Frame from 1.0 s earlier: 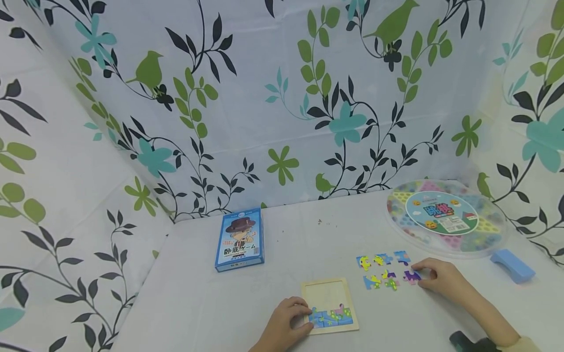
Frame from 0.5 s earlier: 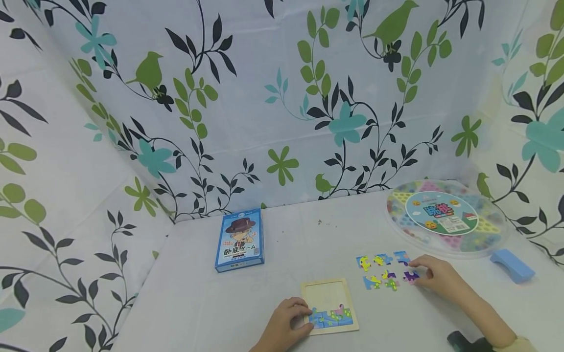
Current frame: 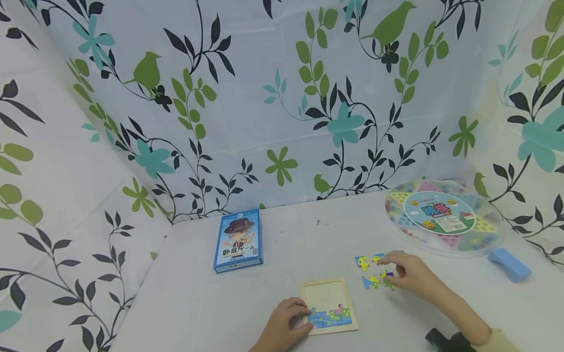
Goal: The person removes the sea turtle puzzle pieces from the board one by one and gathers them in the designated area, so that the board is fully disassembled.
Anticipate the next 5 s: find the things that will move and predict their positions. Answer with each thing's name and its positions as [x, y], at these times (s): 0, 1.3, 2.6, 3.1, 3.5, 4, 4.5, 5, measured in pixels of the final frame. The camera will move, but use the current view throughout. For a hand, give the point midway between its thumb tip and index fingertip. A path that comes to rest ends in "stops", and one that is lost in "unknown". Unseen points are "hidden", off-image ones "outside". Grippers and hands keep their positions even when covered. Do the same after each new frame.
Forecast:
right hand: [376, 271] [309, 305] [309, 317] stops

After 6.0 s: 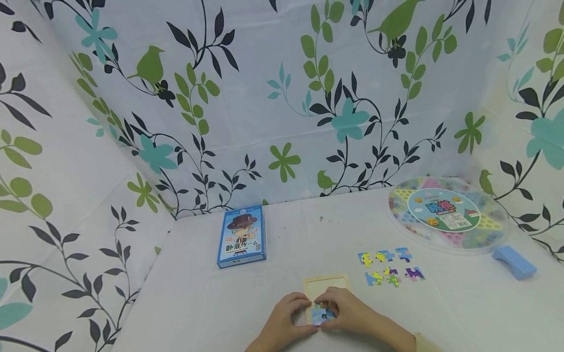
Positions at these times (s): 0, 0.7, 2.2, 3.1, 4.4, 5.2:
blue puzzle corner piece: [320, 316] [348, 304] [382, 302] stops
right hand: [312, 313] [341, 298] [375, 299] [366, 288] [327, 305] [327, 313]

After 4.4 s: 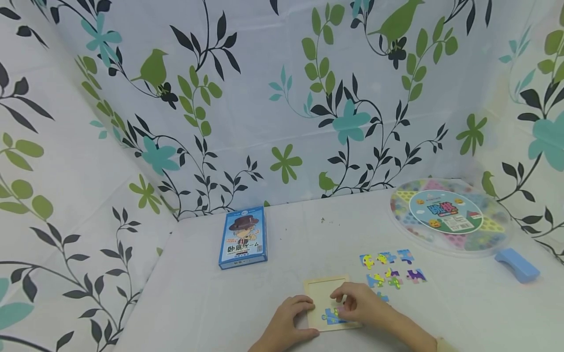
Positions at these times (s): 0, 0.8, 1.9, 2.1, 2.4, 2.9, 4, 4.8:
blue puzzle piece with green spots: [334, 317] [334, 317] [334, 316] [334, 315] [334, 310] [335, 309] [337, 301] [336, 306]

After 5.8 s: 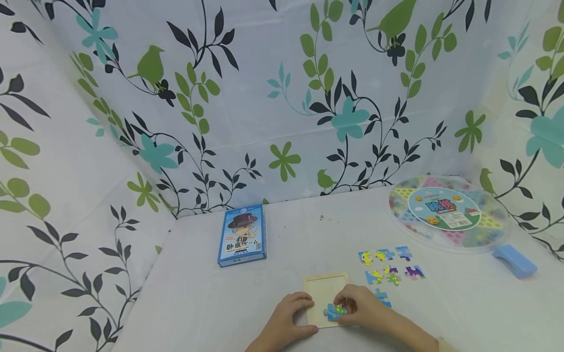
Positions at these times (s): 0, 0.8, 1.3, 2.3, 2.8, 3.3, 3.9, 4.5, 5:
blue puzzle piece with green spots: [335, 312] [363, 295] [386, 291] [403, 297] stops
right hand: [330, 310] [359, 295] [381, 291] [400, 296] [398, 296] [397, 295] [396, 293] [365, 281] [344, 294]

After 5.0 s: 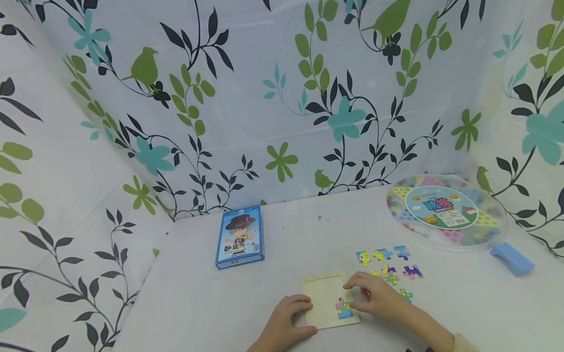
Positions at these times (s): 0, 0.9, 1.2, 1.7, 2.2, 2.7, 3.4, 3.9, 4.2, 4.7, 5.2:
pink, green and blue puzzle corner piece: [344, 309] [344, 310] [344, 310] [345, 309] [345, 310] [344, 310] [344, 309] [345, 309] [345, 309] [346, 307] [358, 300]
right hand: [342, 295] [337, 308] [337, 306] [338, 307] [337, 308] [337, 307] [338, 307] [338, 308] [338, 305] [338, 303] [351, 296]

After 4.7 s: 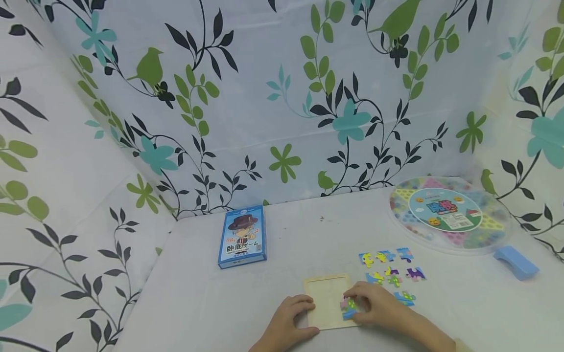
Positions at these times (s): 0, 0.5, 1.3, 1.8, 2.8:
pink, green and blue puzzle corner piece: [349, 309] [360, 302] [378, 296] [393, 292] [422, 290]
right hand: [340, 305] [354, 298] [371, 292] [385, 289] [417, 289]

